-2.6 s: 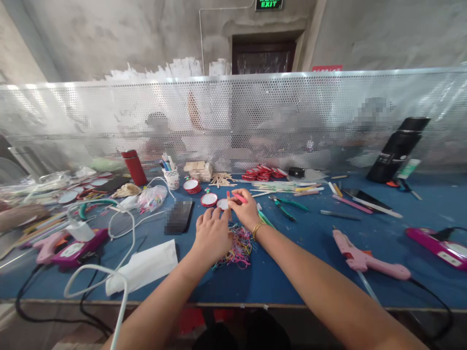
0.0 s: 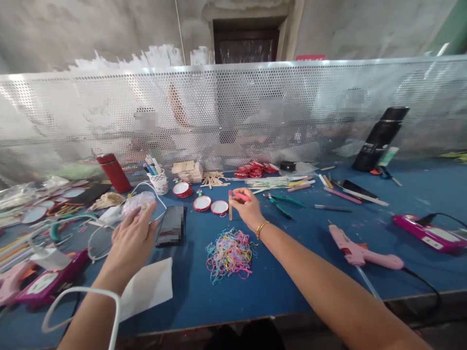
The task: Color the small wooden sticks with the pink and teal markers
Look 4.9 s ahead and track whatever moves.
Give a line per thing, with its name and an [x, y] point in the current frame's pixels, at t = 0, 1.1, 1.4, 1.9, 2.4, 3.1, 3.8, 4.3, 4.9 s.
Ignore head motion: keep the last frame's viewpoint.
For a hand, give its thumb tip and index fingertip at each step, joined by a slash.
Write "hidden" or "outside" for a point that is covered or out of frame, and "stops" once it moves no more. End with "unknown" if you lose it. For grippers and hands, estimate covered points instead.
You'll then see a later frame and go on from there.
small wooden stick: [231, 206] [221, 210] [222, 211] [221, 211] [221, 211] [219, 210] [218, 208] stops
pink marker: [240, 196] [239, 202] [227, 206] [232, 221] [234, 218] [241, 213] [276, 209] [277, 208] [259, 212]
left hand: [155, 217]/[158, 203] [226, 215]/[225, 221] [227, 215]/[227, 219] [227, 217]/[225, 218] [227, 218]/[226, 217] [225, 216]/[225, 216] [223, 213]/[223, 220] stops
right hand: [230, 200]/[234, 193] [230, 195]/[230, 195] [235, 192]/[230, 191] [228, 207]/[230, 209] [230, 205]/[231, 208] [235, 199]/[235, 201] [274, 203]/[272, 201] [268, 213]/[270, 216] [262, 204]/[264, 204]

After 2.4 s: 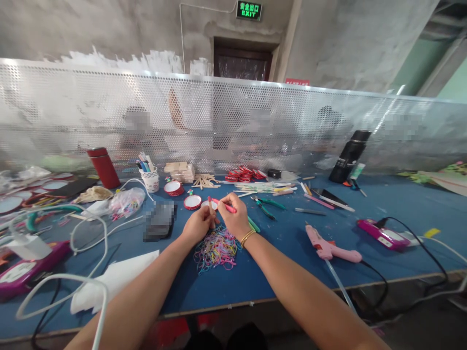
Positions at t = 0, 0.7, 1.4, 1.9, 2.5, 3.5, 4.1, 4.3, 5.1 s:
pink marker: [225, 206] [230, 203] [260, 205] [262, 206] [245, 210] [242, 205] [260, 221] stops
teal marker: [253, 224] [253, 224] [253, 224] [253, 224] [253, 224] [253, 224] [253, 224] [253, 224] [247, 211]
right hand: [220, 203]/[221, 206] [225, 198]/[225, 200] [260, 204]/[259, 202] [254, 213]/[256, 217] [249, 206]/[251, 206] [247, 202]/[241, 199] [247, 206]/[247, 205] [248, 212]/[250, 212] [243, 207]/[245, 209]

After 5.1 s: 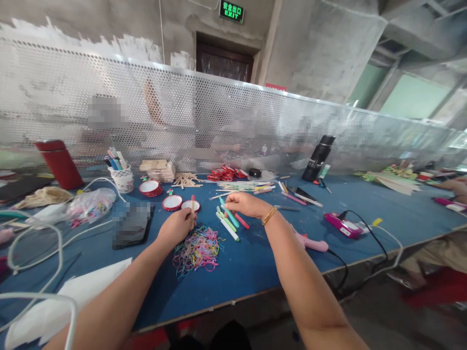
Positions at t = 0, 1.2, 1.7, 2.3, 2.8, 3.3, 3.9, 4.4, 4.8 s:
teal marker: [228, 212] [214, 215] [212, 217] stops
left hand: [195, 214]/[195, 221] [204, 217]/[201, 218] stops
right hand: [225, 208]/[227, 210] [207, 211]/[208, 211] [205, 212]/[204, 217] stops

